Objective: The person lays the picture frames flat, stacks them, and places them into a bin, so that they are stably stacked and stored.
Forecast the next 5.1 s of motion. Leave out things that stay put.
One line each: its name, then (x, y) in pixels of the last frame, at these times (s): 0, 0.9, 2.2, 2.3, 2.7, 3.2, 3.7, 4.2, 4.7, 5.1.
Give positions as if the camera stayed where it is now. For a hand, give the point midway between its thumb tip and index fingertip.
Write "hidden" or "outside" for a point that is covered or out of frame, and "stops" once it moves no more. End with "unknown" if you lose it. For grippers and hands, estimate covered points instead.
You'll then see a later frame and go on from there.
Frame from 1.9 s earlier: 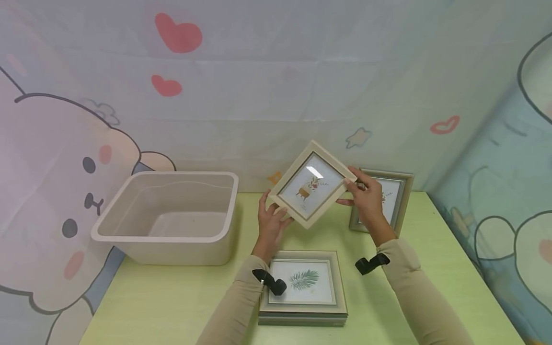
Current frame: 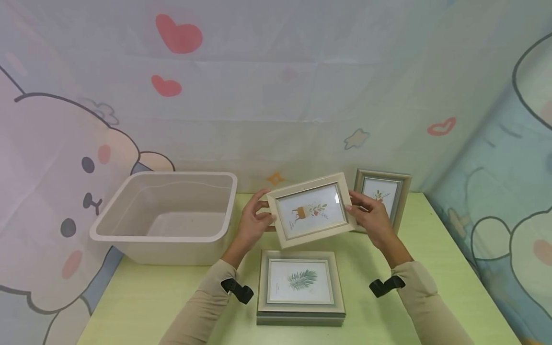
cream picture frame with vase print: (311, 211) (310, 222) (314, 227) (315, 228) (315, 231) (311, 230) (311, 233) (314, 233) (311, 237) (310, 237)
left hand: (271, 202) (270, 205) (271, 202) (270, 199) (271, 201) (267, 203) (266, 207) (268, 212) (263, 220) (262, 221)
right hand: (341, 197) (341, 205) (350, 225) (351, 226) (353, 227) (354, 226) (354, 229) (355, 231) (354, 233) (352, 234)

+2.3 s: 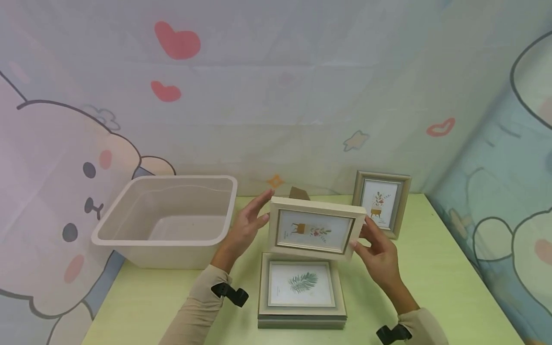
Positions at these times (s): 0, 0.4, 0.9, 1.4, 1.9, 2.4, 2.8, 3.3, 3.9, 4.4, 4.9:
cream picture frame with vase print: (315, 230) (315, 234) (311, 232) (310, 235) (314, 235) (311, 239) (310, 239) (309, 238) (309, 239) (308, 240) (308, 244)
left hand: (270, 201) (271, 203) (267, 206) (266, 210) (267, 214) (263, 222) (262, 224) (260, 225) (260, 226) (257, 220) (263, 227)

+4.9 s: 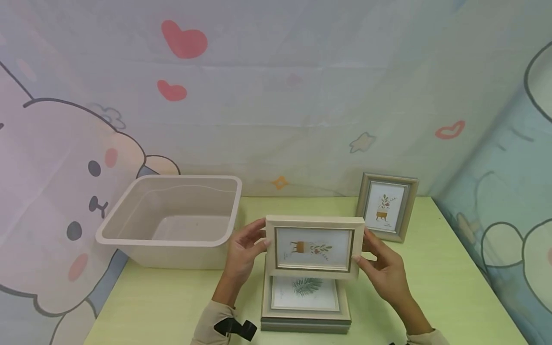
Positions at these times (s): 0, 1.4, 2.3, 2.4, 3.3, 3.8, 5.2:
cream picture frame with vase print: (313, 247) (310, 263) (308, 278) stops
left hand: (267, 229) (268, 243) (267, 256) stops
right hand: (352, 239) (343, 247) (338, 260) stops

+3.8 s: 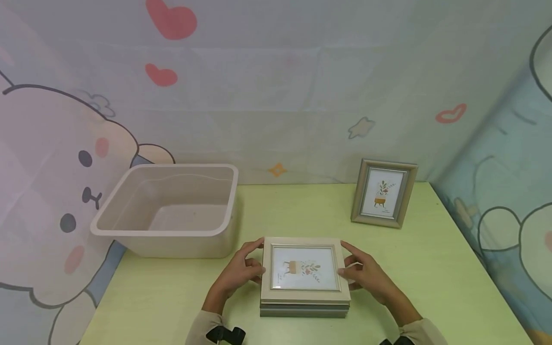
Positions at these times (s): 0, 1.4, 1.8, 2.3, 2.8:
left hand: (264, 249) (264, 248) (264, 249) (266, 239) (296, 208)
right hand: (333, 250) (333, 251) (333, 250) (352, 233) (379, 212)

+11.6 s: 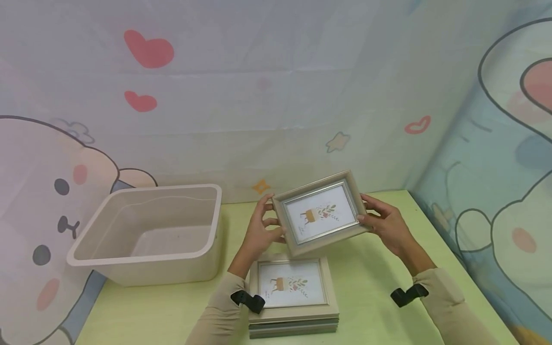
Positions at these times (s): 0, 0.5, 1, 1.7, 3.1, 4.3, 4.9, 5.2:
silver-gray picture frame with vase print: (320, 214) (317, 221) (316, 225) (315, 227) (316, 234) (315, 249) (316, 252) (316, 253)
left hand: (278, 209) (274, 210) (274, 213) (273, 217) (271, 221) (269, 227) (270, 230) (272, 231)
right hand: (350, 204) (347, 206) (345, 206) (347, 208) (346, 224) (346, 239) (346, 243) (348, 244)

